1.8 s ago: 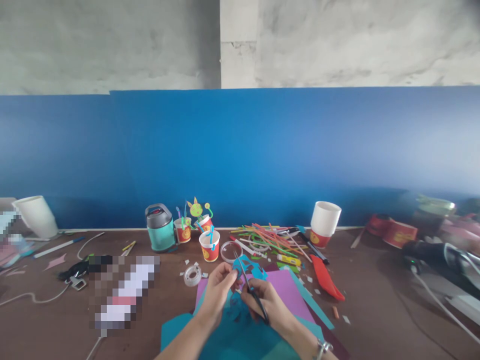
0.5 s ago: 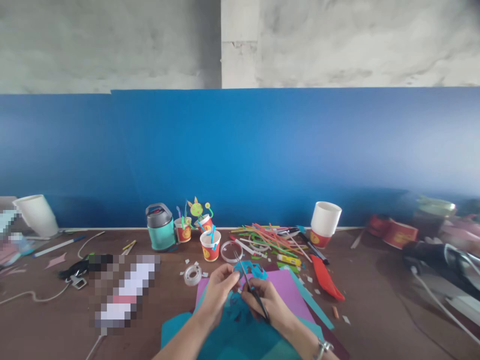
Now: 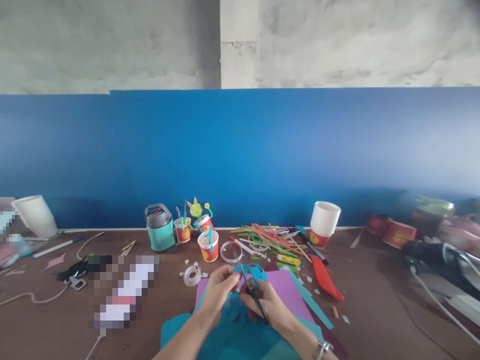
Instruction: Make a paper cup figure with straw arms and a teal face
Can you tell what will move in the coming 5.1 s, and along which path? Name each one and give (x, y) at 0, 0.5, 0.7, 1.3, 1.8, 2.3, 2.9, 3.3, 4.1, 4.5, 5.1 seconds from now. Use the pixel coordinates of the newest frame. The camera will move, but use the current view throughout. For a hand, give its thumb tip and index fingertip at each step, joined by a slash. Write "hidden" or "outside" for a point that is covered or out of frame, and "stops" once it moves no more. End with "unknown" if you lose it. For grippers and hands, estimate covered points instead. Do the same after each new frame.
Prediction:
black-handled scissors: (251, 290) (251, 290) (251, 290) (252, 290) (252, 290) (253, 290) (253, 290) (253, 291) (259, 283) (250, 288) (251, 288)
right hand: (235, 296)/(243, 298) (236, 292)/(244, 298) (236, 293)/(244, 298) (236, 294)/(243, 297) (236, 295)/(241, 292) (237, 296)/(245, 300) (238, 298)/(246, 301) (240, 300)/(247, 302) (243, 282)/(248, 286) (236, 294)/(241, 294) (236, 295)/(243, 299)

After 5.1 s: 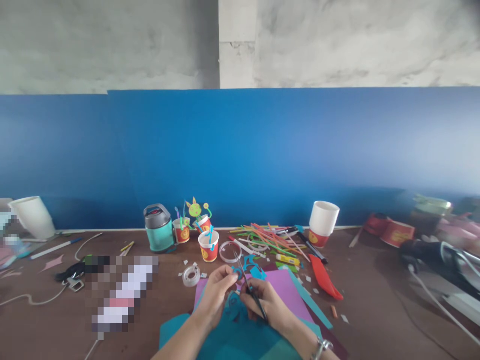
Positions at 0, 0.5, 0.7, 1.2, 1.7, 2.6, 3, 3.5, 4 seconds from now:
black-handled scissors: (250, 288) (250, 289) (250, 289) (250, 290) (251, 291) (251, 291) (259, 282) (255, 286) (249, 291)
left hand: (239, 275)/(232, 281) (239, 274)/(231, 281) (238, 273)/(230, 279) (239, 274)/(232, 280) (238, 274)/(231, 279) (237, 272)/(230, 278) (232, 271)/(228, 276) (237, 272)/(236, 269) (240, 272)/(234, 274)
right hand: (236, 295)/(242, 299) (236, 293)/(244, 301) (236, 293)/(245, 302) (236, 296)/(242, 300) (238, 295)/(245, 303) (237, 297)/(246, 304) (248, 284)/(248, 279) (242, 287)/(244, 283) (235, 299)/(238, 297)

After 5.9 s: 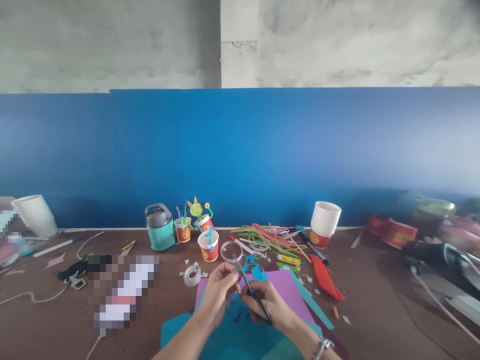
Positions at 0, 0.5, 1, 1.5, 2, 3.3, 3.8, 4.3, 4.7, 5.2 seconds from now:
black-handled scissors: (251, 290) (251, 291) (252, 291) (253, 290) (265, 276) (265, 272) (261, 281) (254, 286) (251, 294) (250, 292)
small teal paper cutout: (238, 273) (237, 272) (236, 272) (235, 272) (227, 285) hidden hidden hidden hidden hidden
teal paper scrap: hidden hidden hidden hidden hidden (235, 277) (244, 274) (234, 266) (235, 268) (236, 271)
pink pencil: (252, 302) (252, 302) (252, 302) (252, 302) (252, 302) (256, 279) (303, 315) stops
left hand: (241, 273)/(235, 275) (241, 273)/(234, 276) (241, 274)/(235, 275) (240, 274)/(234, 274) (233, 285)/(236, 291) (230, 281)/(233, 276) (241, 276)/(238, 282) (236, 270)/(236, 281) (237, 270)/(235, 282) (240, 273)/(237, 285)
right hand: (236, 297)/(241, 302) (237, 296)/(243, 304) (239, 298)/(246, 306) (242, 296)/(247, 303) (259, 276)/(256, 269) (271, 287)/(263, 270) (247, 281)/(251, 272) (242, 290)/(244, 285) (238, 301)/(239, 301) (235, 299)/(240, 301)

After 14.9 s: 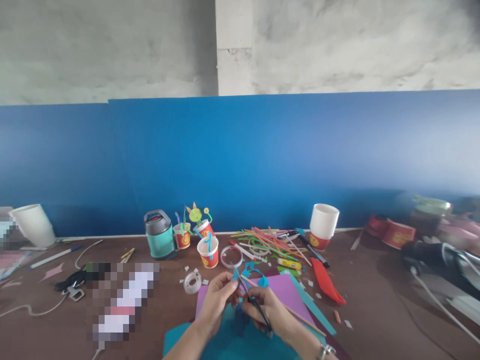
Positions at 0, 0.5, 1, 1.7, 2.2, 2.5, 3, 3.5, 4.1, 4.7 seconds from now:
black-handled scissors: (251, 299) (251, 299) (251, 299) (251, 299) (251, 299) (251, 299) (261, 285) stops
teal paper scrap: (235, 275) (236, 278) (236, 279) (235, 280) (235, 280) (235, 281) (229, 306) (228, 290) hidden hidden
pink pencil: (303, 320) (303, 320) (303, 320) (303, 320) (303, 320) (303, 320) (303, 320) (307, 294) stops
left hand: (241, 280)/(236, 289) (241, 282)/(234, 291) (241, 283)/(234, 291) (241, 282)/(235, 290) (241, 284)/(234, 290) (240, 282)/(232, 292) (237, 314)/(238, 312) (232, 291)/(231, 296) (248, 341)/(250, 311) (234, 312)/(243, 301)
right hand: (235, 306)/(244, 310) (237, 306)/(245, 311) (237, 306)/(244, 311) (238, 306)/(244, 311) (237, 307)/(245, 311) (240, 307)/(246, 312) (258, 289)/(255, 283) (265, 288)/(264, 271) (265, 291)/(264, 272) (266, 295)/(264, 274)

